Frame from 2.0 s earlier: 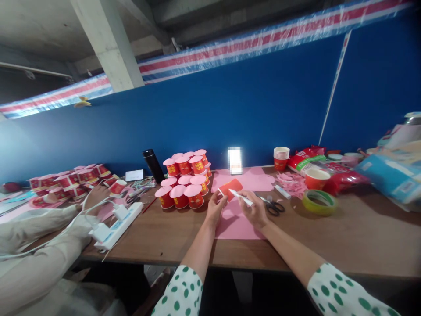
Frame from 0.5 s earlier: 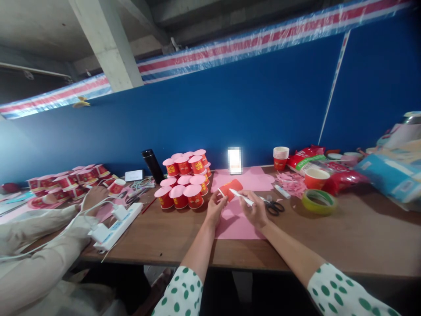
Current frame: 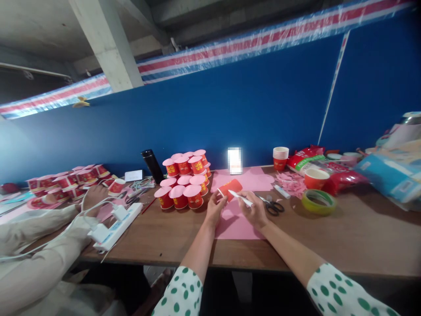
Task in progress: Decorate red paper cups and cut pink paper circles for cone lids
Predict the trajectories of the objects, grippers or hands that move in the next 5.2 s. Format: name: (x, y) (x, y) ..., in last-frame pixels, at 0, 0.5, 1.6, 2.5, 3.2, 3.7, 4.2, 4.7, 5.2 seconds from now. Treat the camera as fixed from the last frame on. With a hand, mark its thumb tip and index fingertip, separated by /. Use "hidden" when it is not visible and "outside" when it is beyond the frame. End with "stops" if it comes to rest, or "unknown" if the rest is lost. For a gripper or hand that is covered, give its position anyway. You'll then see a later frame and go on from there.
white marker pen: (241, 197) (241, 198) (248, 190) (247, 190) (245, 193) (247, 192) (244, 194) (245, 193) (248, 191)
left hand: (226, 196)/(222, 190) (226, 196)/(222, 190) (222, 193)/(220, 191) (223, 194)/(221, 193) (215, 191)/(218, 193) (218, 193)/(218, 195) (217, 193)/(217, 192) (219, 194)/(218, 190) (222, 196)/(222, 196)
right hand: (240, 198)/(238, 197) (241, 198)/(238, 197) (245, 192)/(242, 185) (244, 194)/(240, 187) (241, 196)/(239, 194) (243, 194)/(241, 189) (241, 195)/(237, 190) (240, 196)/(238, 190) (243, 194)/(241, 188)

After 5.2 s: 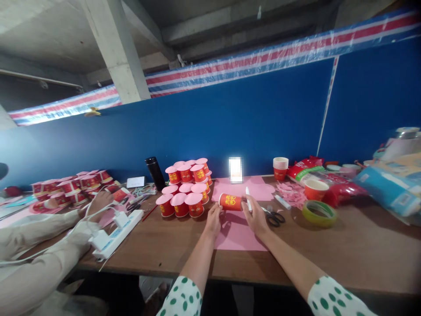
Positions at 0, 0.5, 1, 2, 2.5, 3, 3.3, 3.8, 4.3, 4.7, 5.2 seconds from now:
white marker pen: (249, 200) (246, 201) (243, 203) (242, 205) (239, 207) (245, 204) (240, 210) (240, 210) (241, 210) (245, 210) (285, 158)
left hand: (224, 205)/(223, 205) (217, 200)/(222, 206) (220, 202)/(218, 201) (221, 203)/(217, 199) (224, 205)/(218, 198) (223, 205)/(218, 199) (224, 205)/(219, 199) (224, 205)/(218, 199) (228, 204)/(221, 200) stops
right hand: (244, 203)/(242, 197) (242, 205)/(239, 199) (240, 208)/(236, 203) (238, 210)/(233, 206) (236, 213)/(231, 208) (242, 209)/(238, 204) (240, 217)/(235, 211) (241, 217)/(235, 211) (244, 218)/(237, 214) (246, 219)/(241, 215) (299, 161)/(295, 154)

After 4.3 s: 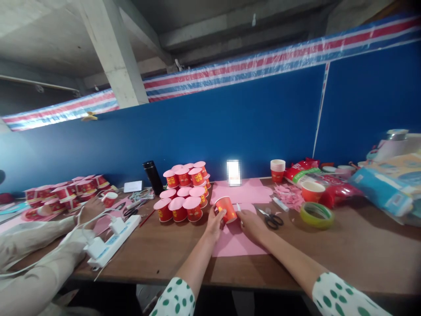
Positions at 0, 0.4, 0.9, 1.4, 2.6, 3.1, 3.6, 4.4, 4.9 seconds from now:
red paper cup: (226, 210) (227, 211) (226, 210) (227, 209) (277, 184) (232, 186) (231, 187) (232, 191) (232, 190)
white marker pen: (239, 213) (244, 214) (282, 161) (308, 134) hidden (258, 177) (259, 180) (259, 182) (265, 180)
left hand: (226, 208)/(219, 204) (227, 209)/(220, 204) (226, 210)/(221, 206) (225, 208)/(222, 204) (297, 196)/(260, 172) (235, 184)/(225, 178) (229, 185)/(229, 185) (229, 187)/(232, 187) (229, 186)/(233, 187)
right hand: (243, 221)/(236, 217) (244, 223)/(239, 219) (295, 164)/(290, 158) (298, 154)/(284, 149) unknown

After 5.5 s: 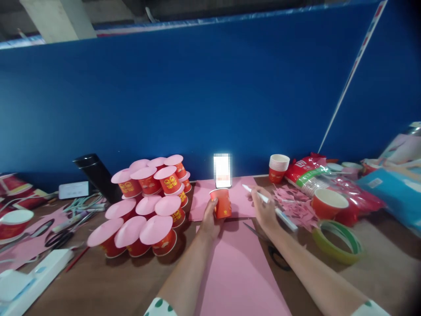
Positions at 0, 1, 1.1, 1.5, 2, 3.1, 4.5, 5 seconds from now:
red paper cup: (221, 204) (221, 204) (221, 204) (227, 207) (228, 191) (219, 192) stops
white marker pen: (257, 194) (243, 209) (244, 206) (247, 198) (252, 199) (250, 199) (246, 204) (236, 212)
left hand: (217, 198)/(223, 196) (214, 197)/(221, 197) (214, 197)/(221, 197) (217, 198)/(224, 197) (232, 206)/(225, 191) (223, 202)/(218, 196) (222, 203)/(220, 196) (217, 199)/(222, 200)
right hand: (253, 190)/(248, 190) (241, 207)/(238, 205) (242, 204)/(237, 200) (241, 198)/(238, 193) (241, 194)/(243, 194) (243, 198)/(241, 194) (239, 206)/(234, 199) (231, 215)/(224, 208)

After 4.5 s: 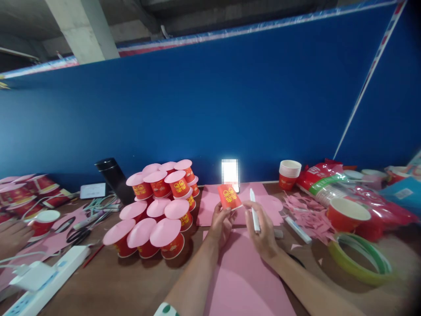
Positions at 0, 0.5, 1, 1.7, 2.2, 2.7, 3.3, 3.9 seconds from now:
red paper cup: (229, 197) (226, 197) (226, 198) (225, 197) (223, 199) (215, 203) (215, 204) (212, 210)
white marker pen: (255, 211) (244, 219) (248, 216) (243, 219) (245, 220) (248, 221) (247, 221) (248, 224)
left hand: (230, 208)/(228, 201) (225, 204)/(230, 205) (221, 203)/(228, 200) (223, 203)/(228, 201) (213, 201)/(228, 198) (217, 206)/(225, 201) (219, 207)/(226, 206) (223, 212)/(227, 216)
right hand: (247, 213)/(243, 206) (240, 222)/(232, 214) (243, 217)/(237, 209) (239, 222)/(232, 213) (241, 222)/(233, 216) (242, 222)/(235, 215) (240, 225)/(233, 213) (242, 228)/(237, 216)

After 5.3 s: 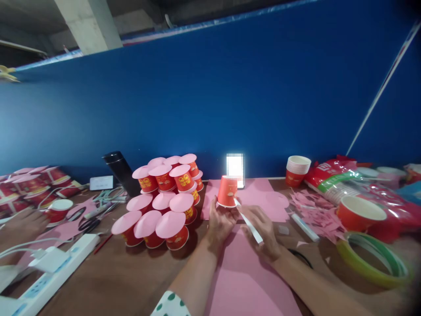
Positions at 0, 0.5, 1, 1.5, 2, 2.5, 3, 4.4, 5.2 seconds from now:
red paper cup: (228, 191) (231, 193) (231, 194) (231, 195) (230, 196) (233, 197) stops
white marker pen: (249, 222) (252, 215) (250, 215) (250, 215) (255, 214) (254, 214) (255, 214) (260, 209) (261, 209)
right hand: (244, 225)/(239, 209) (250, 214)/(246, 209) (248, 214)/(245, 210) (248, 213)/(243, 210) (251, 214)/(248, 210) (250, 214)/(246, 211) (251, 213)/(246, 213) (258, 207)/(253, 206) (257, 207)/(253, 206)

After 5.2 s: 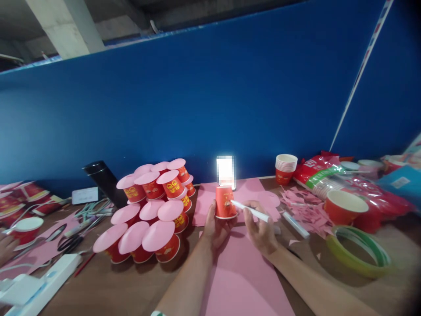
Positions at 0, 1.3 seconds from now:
white marker pen: (250, 211) (241, 223)
right hand: (247, 209)/(242, 209) (238, 223)/(231, 217)

